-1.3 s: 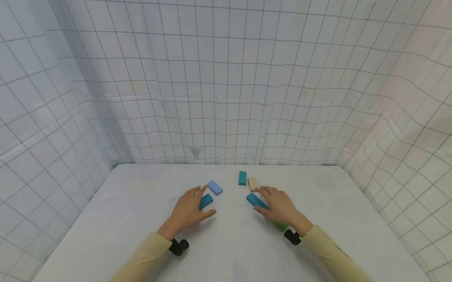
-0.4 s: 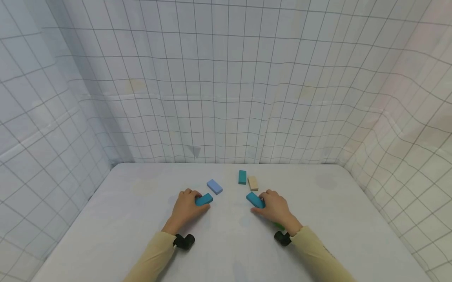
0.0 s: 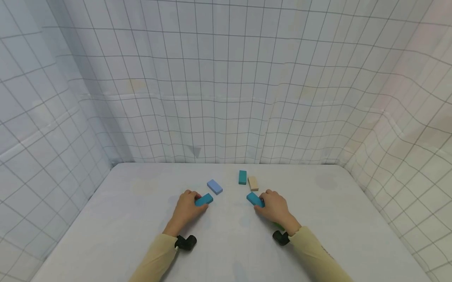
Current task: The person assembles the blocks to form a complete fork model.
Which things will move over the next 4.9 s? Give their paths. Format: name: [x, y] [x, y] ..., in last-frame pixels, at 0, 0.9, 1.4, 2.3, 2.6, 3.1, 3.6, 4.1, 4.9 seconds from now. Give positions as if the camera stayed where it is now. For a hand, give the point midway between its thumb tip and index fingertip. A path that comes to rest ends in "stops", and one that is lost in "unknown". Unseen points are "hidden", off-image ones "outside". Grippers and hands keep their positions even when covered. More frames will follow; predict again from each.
long blue block: [203, 201] [215, 202] [223, 209] [234, 211] [235, 213] [237, 216] stops
long blue block: [257, 201] [257, 201] [255, 198] [253, 199] [254, 198] [252, 196] [248, 195] [245, 196] [242, 198]
left hand: [197, 202] [210, 205] [218, 209] [229, 212] stops
right hand: [250, 204] [251, 202] [248, 201] [246, 202] [247, 201] [245, 199] [242, 197] [241, 197] [237, 198]

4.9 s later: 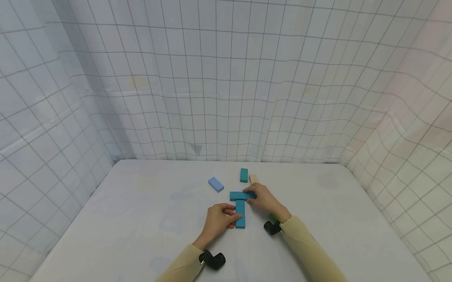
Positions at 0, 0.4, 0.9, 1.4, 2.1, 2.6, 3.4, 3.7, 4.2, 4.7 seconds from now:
right hand: [238, 196] [239, 196] [238, 196] [237, 197] [238, 196] [237, 197] [239, 196] [248, 198] [263, 219] [266, 218]

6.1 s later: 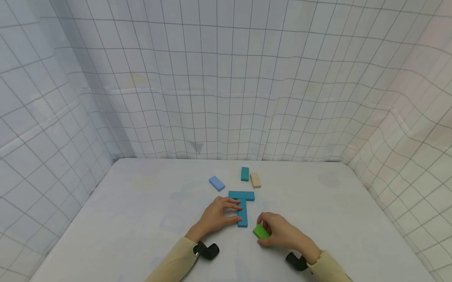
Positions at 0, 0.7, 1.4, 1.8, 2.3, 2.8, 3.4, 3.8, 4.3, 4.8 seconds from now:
green block: [263, 233] [265, 238] [252, 242] [247, 241] [245, 241] [246, 240] [245, 238] stops
right hand: [250, 233] [258, 237] [247, 242] [241, 242] [241, 241] [239, 244] [238, 240] stops

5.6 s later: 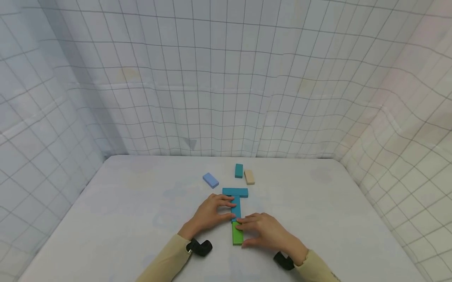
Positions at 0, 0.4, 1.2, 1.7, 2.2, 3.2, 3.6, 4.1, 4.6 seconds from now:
right hand: [232, 236] [232, 237] [233, 237] [233, 236] [234, 217] [241, 178] [242, 179] stops

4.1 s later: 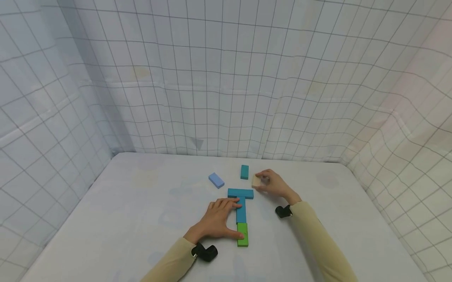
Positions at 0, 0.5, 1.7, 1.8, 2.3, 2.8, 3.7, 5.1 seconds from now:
right hand: [249, 182] [250, 182] [246, 184] [246, 184] [246, 185] [246, 185] [240, 169] [234, 173]

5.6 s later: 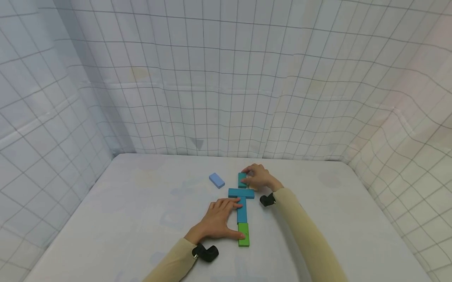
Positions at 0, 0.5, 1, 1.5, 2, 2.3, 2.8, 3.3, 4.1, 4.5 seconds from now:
right hand: [234, 177] [234, 178] [234, 179] [234, 180] [234, 180] [234, 180] [234, 179] [237, 181] [237, 196] [236, 197]

